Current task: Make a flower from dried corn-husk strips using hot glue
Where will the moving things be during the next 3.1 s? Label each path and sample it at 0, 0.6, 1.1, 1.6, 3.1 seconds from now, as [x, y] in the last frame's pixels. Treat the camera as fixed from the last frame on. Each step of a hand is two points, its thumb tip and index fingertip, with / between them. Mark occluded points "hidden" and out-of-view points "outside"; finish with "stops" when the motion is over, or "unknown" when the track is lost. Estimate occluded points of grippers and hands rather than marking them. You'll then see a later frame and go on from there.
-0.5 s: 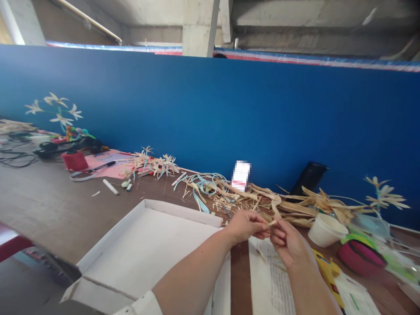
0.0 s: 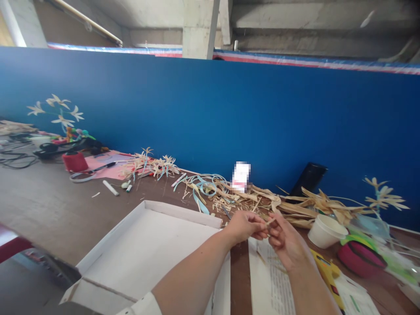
right hand: [278, 213]/[273, 216] [273, 216]/[275, 221] [279, 213]/[277, 222] [272, 215]/[274, 223] [319, 212]/[321, 212]

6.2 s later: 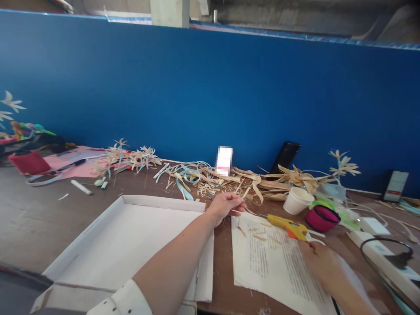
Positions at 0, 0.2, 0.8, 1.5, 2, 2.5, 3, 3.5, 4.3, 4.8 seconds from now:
thin stem with corn-husk tip: [245, 211] [246, 212] [246, 211] [235, 195] stops
small corn-husk strip: hidden hidden hidden [246, 194] [239, 187] [241, 189] [240, 188] [239, 193] stops
left hand: [245, 199]/[242, 202] [246, 200]/[243, 203] [247, 201]/[244, 205] [235, 188]/[235, 191] stops
right hand: [299, 239]/[301, 248] [303, 234]/[306, 236] [258, 227]/[257, 234] [247, 193]/[248, 193] [240, 184]/[244, 182] [241, 187]/[242, 187] [242, 187]/[243, 187] [242, 186]/[242, 187] [239, 189]/[242, 186] [239, 189]/[240, 187]

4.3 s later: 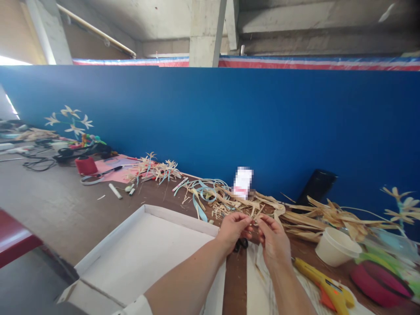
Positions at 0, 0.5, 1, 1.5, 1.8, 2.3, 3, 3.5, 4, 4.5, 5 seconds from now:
right hand: [258, 218]/[261, 215] [257, 219]/[258, 216] [258, 219]/[259, 215] [256, 219]/[256, 215] [258, 218]/[259, 217] [258, 218]/[260, 218] [260, 217]/[261, 223] [265, 215]/[261, 221] [263, 217]/[263, 221] [253, 222]/[252, 226] [252, 224]/[251, 225]

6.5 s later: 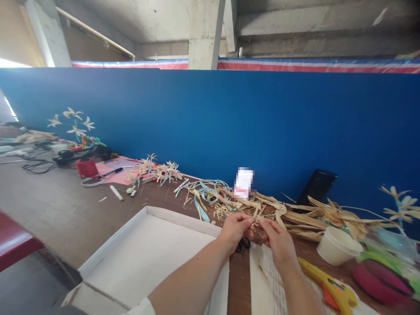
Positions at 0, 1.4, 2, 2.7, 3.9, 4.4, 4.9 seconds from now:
yellow hot glue gun: [333, 287] [333, 287] [333, 287] [333, 287] [333, 287] [332, 287] [371, 279]
thin stem with corn-husk tip: [255, 222] [259, 227] [260, 226] [260, 224] [261, 241] [262, 238] [262, 229]
small corn-husk strip: [257, 223] [261, 229] [262, 228] [263, 226] [259, 261] [260, 261] hidden
printed paper sheet: [270, 285] [270, 285] [270, 285] [270, 285] [270, 285] [270, 285] [310, 305]
left hand: [255, 218]/[253, 222] [260, 221]/[257, 224] [261, 224]/[259, 224] [260, 223]/[257, 224] [261, 226]/[258, 225] stops
right hand: [260, 220]/[259, 220] [266, 218]/[267, 224] [265, 219]/[267, 225] [276, 215]/[269, 217] [360, 306]/[359, 312] [329, 302]/outside [359, 302]/[370, 298]

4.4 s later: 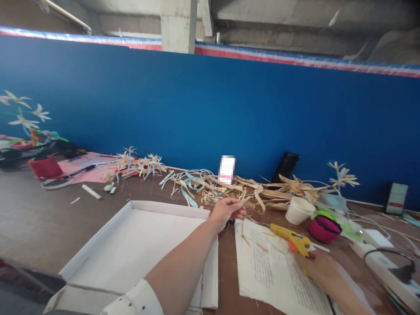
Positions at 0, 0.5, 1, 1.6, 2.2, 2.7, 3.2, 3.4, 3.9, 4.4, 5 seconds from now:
yellow hot glue gun: [295, 240] [319, 227] [295, 210] [267, 189] [252, 192] stops
thin stem with corn-husk tip: [245, 213] [244, 206] [243, 205] [232, 193] [227, 185] stops
printed paper sheet: [280, 269] [280, 252] [252, 233] stops
left hand: [244, 203]/[242, 204] [244, 203]/[242, 204] [244, 202]/[242, 204] [233, 191]/[232, 193] [228, 186]/[226, 189] stops
right hand: [293, 250]/[305, 265] [312, 243]/[318, 240] unknown

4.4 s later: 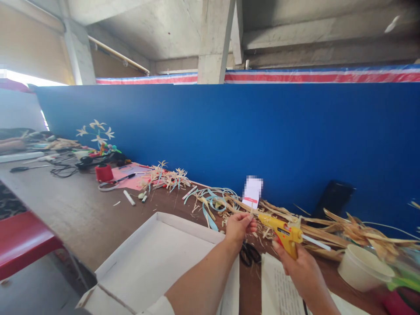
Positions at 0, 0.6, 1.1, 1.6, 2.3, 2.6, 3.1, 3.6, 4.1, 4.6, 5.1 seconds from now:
yellow hot glue gun: [285, 232] [285, 232] [285, 232] [285, 232] [322, 235] [357, 291] [351, 296] [344, 303] stops
thin stem with corn-husk tip: [253, 214] [253, 214] [253, 214] [253, 215] [253, 216] [255, 219] [258, 223] [260, 224] [263, 228] [266, 231] [266, 232]
left hand: [254, 213]/[253, 217] [255, 214]/[253, 217] [255, 214]/[254, 217] [255, 214]/[254, 217] [257, 215]/[255, 219] [258, 218]/[256, 221] [260, 220]/[258, 224] [260, 222]/[258, 225] [261, 225]/[259, 228] [265, 229]/[262, 231] [266, 230]/[263, 232]
right hand: [276, 241]/[277, 241] [276, 241]/[277, 241] [276, 242]/[277, 242] [276, 242]/[278, 242] [304, 237]/[303, 234] [337, 281]/[340, 281] unknown

